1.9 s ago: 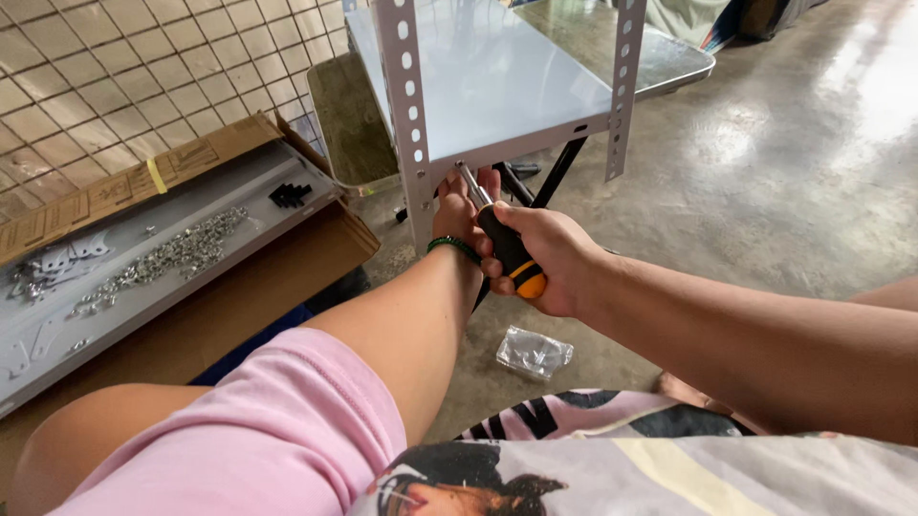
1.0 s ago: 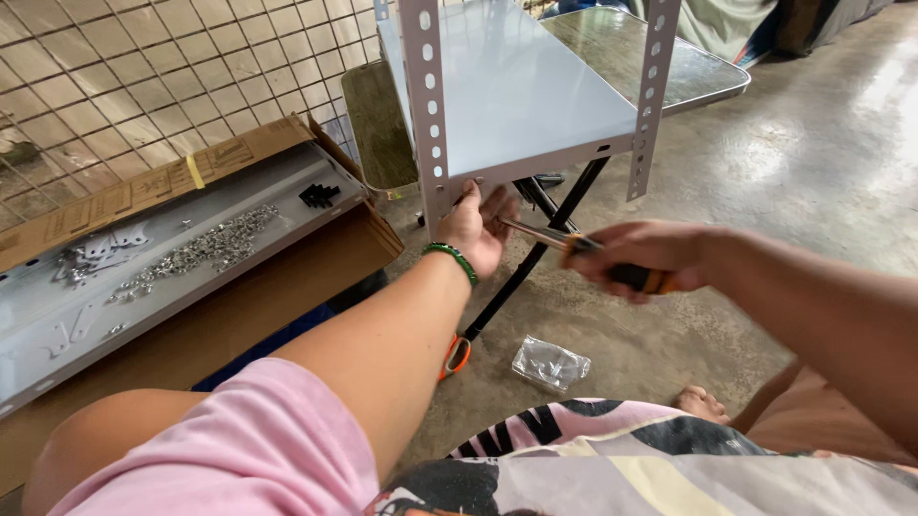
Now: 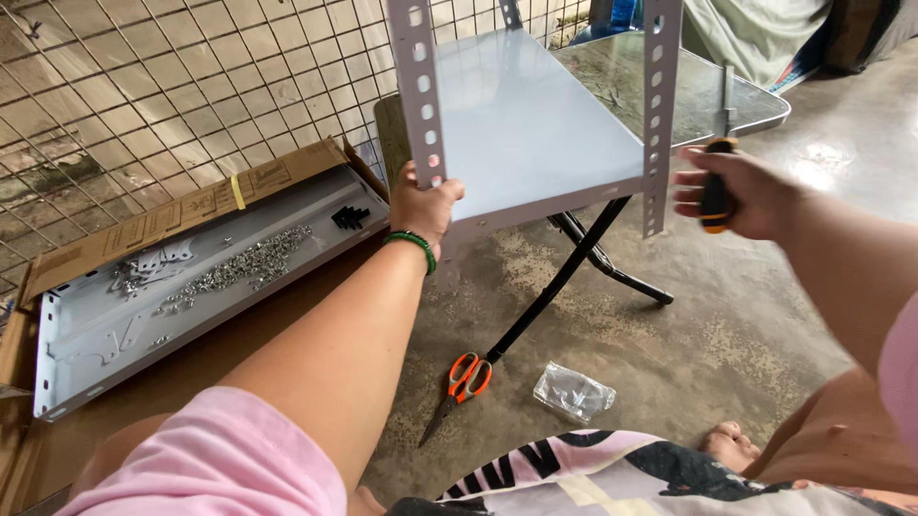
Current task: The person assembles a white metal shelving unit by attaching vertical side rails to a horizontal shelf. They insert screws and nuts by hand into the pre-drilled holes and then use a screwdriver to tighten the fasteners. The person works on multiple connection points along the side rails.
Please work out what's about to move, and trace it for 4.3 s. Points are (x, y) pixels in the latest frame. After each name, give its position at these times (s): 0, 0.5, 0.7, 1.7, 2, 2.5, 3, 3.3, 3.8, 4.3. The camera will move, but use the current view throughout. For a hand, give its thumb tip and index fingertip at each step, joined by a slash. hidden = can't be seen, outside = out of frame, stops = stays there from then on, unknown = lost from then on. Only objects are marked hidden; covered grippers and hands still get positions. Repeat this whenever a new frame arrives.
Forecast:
black and orange screwdriver: (720, 165) (676, 197) (666, 283) (514, 128) (386, 165) (386, 165) (386, 165) (386, 165) (386, 165) (454, 174)
white metal shelving unit: (524, 126) (500, 132) (491, 139) stops
left hand: (464, 189)/(449, 176) (440, 173)/(417, 166) (379, 190)/(375, 190) (401, 246)/(408, 242) (333, 279)/(336, 271) (302, 277)/(314, 275) (315, 287)/(314, 283) (309, 283)/(310, 280) (389, 183)/(389, 184) (410, 181)/(411, 182)
right hand: (693, 157)/(688, 160) (649, 195)/(650, 202) (645, 280)/(648, 280) (521, 159)/(529, 129) (475, 207)/(493, 203) (341, 286)/(342, 286) (363, 297)/(360, 295) (366, 299)/(364, 294) (419, 299)/(424, 306) (466, 186)/(458, 164)

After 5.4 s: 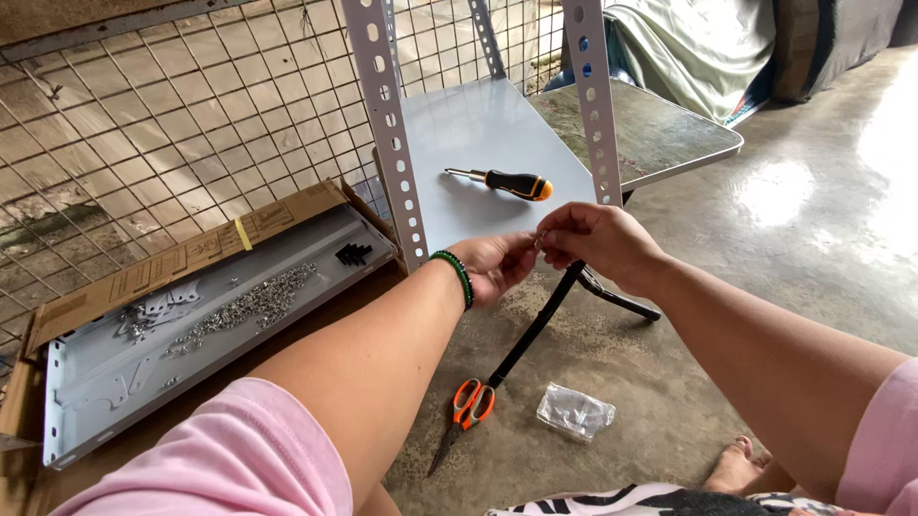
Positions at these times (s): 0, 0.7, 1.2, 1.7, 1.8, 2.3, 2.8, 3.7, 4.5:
white slotted side rail: (594, 100) (594, 100) (594, 100) (594, 100) (594, 100) (594, 100) (594, 100) (594, 100) (621, 136)
white triangular corner plate: hidden hidden hidden hidden hidden hidden (183, 371) (425, 297) (583, 239)
small silver bolt with nut: (539, 242) (539, 212) stops
small silver screw: hidden hidden (558, 262) (405, 333) (381, 331) (272, 324) (277, 322) hidden hidden
left hand: (532, 234)/(530, 241) (528, 236)/(527, 232) (550, 257)/(554, 262) (405, 343)/(411, 347) (352, 338)/(361, 340) (182, 377)/(167, 378) (192, 379)/(171, 389) (440, 301)/(442, 315) (569, 258)/(562, 260)
right hand: (548, 238)/(540, 235) (544, 216)/(542, 207) (564, 265)/(562, 264) (421, 336)/(415, 330) (376, 333)/(372, 330) (275, 327)/(269, 325) (280, 324)/(272, 322) (519, 286)/(511, 285) (600, 239)/(621, 236)

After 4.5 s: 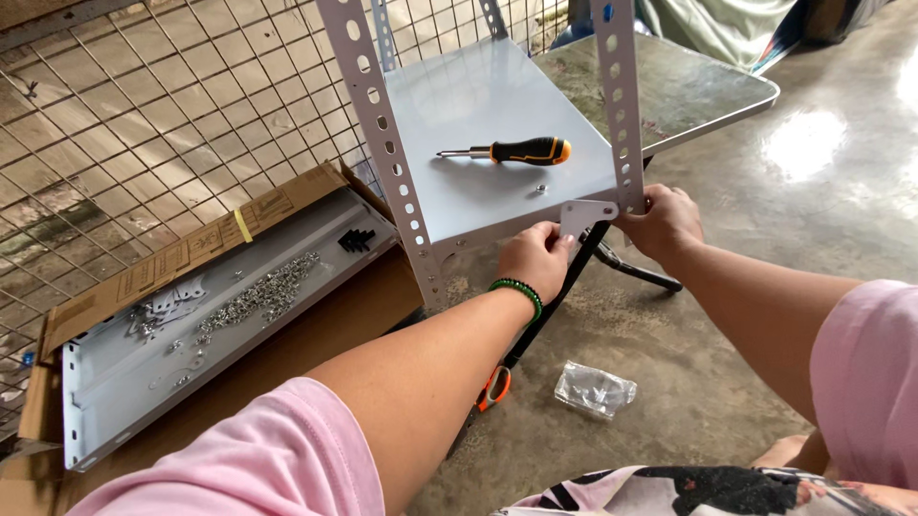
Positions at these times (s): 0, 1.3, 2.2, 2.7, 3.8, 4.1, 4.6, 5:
white slotted side rail: (620, 100) (619, 123) (640, 125) (655, 129) (631, 140) (640, 140) (636, 138) (627, 141)
left hand: (568, 239)/(561, 240) (549, 214)/(541, 216) (551, 217)/(542, 217) (575, 210)/(559, 216) (587, 199)/(560, 178) (584, 200)/(563, 201) (581, 195)/(568, 210) (581, 192)/(569, 198)
right hand: (602, 215)/(625, 210) (599, 229)/(615, 219) (583, 237)/(597, 251) (593, 237)/(606, 253) (591, 235)/(604, 248) (588, 232)/(605, 240) stops

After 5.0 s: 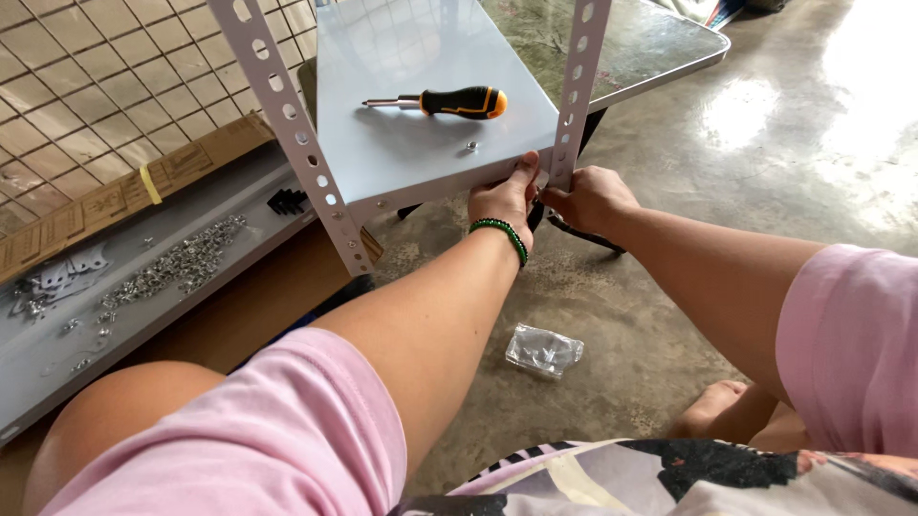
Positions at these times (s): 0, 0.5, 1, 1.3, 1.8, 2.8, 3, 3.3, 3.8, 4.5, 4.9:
white slotted side rail: (578, 86) (584, 91) (568, 90) (589, 89) (577, 94) (580, 98) (575, 98) (578, 97) (582, 96) (575, 100) (566, 103)
left hand: (536, 150)/(524, 157) (539, 156)/(534, 155) (539, 151)/(532, 151) (546, 155)/(550, 159) (531, 154)/(540, 165) (561, 160)/(552, 160) (557, 156)/(546, 158) (557, 156)/(538, 159) (561, 158)/(541, 160) (557, 157)/(548, 158) (555, 158)/(548, 159)
right hand: (542, 195)/(561, 203) (540, 191)/(567, 202) (559, 190)/(570, 199) (564, 182)/(569, 201) (560, 183)/(570, 206) (557, 181)/(571, 202) (557, 181)/(572, 207) (557, 180)/(576, 211) (558, 179)/(574, 216) (554, 179)/(576, 217) (575, 196)/(568, 194)

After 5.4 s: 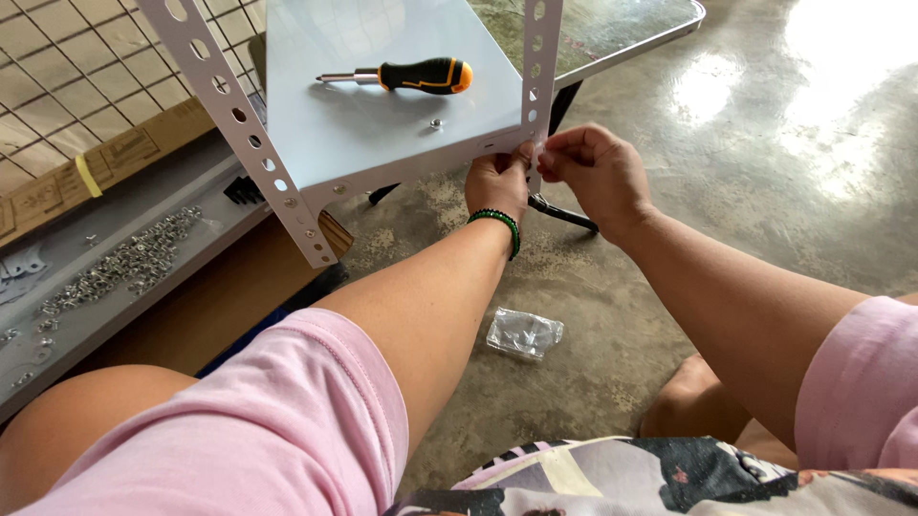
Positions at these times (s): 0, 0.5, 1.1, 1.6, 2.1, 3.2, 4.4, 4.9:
white slotted side rail: (538, 77) (540, 78) (538, 81) (544, 81) (536, 81) (530, 87) (530, 106) (530, 106)
small silver screw: (541, 155) (533, 173) hidden hidden hidden hidden hidden (465, 365)
left hand: (530, 143)/(523, 149) (533, 144)/(530, 151) (532, 143)/(529, 152) (512, 138)/(516, 139) (514, 139)/(520, 144) (513, 143)/(512, 145) (516, 175)/(502, 165) (395, 289)/(397, 289)
right hand: (547, 158)/(550, 150) (545, 177)/(541, 168) (536, 167)/(547, 149) (537, 162)/(528, 149) (538, 165)/(527, 149) (524, 192)/(534, 143) (532, 208)/(531, 205) (523, 265)/(523, 265)

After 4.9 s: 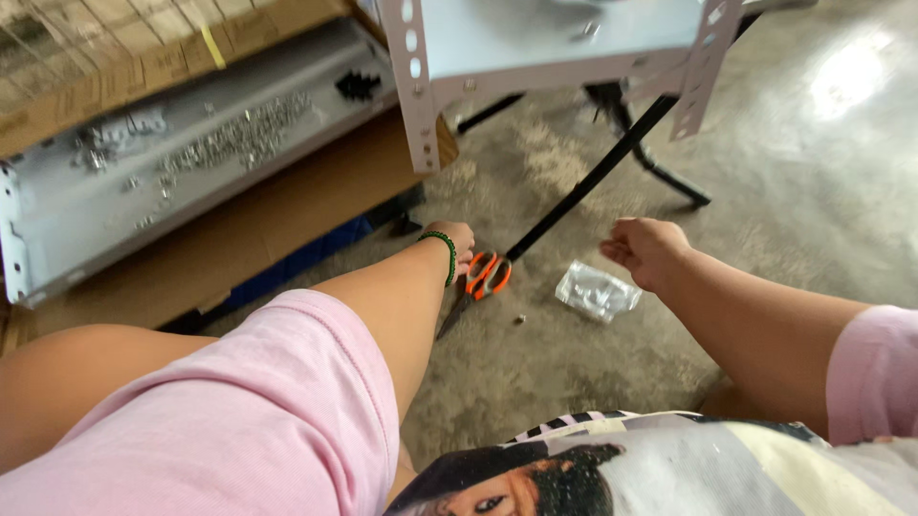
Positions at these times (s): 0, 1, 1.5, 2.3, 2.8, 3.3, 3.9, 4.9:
white slotted side rail: (709, 60) (709, 60) (709, 60) (709, 60) outside outside outside (746, 1)
small silver screw: (521, 318) (524, 317) (567, 257) (708, 61) (696, 68) stops
left hand: (468, 227)/(468, 228) (497, 314)/(504, 314) (592, 133)/(594, 130) (643, 70)/(629, 68) (649, 68)/(640, 71) (648, 63)/(645, 69) (658, 57)/(655, 67) (679, 64)/(666, 64)
right hand: (613, 228)/(612, 228) (528, 321)/(528, 319) (611, 204)/(618, 207) (705, 73)/(715, 52) (698, 66)/(697, 75) stops

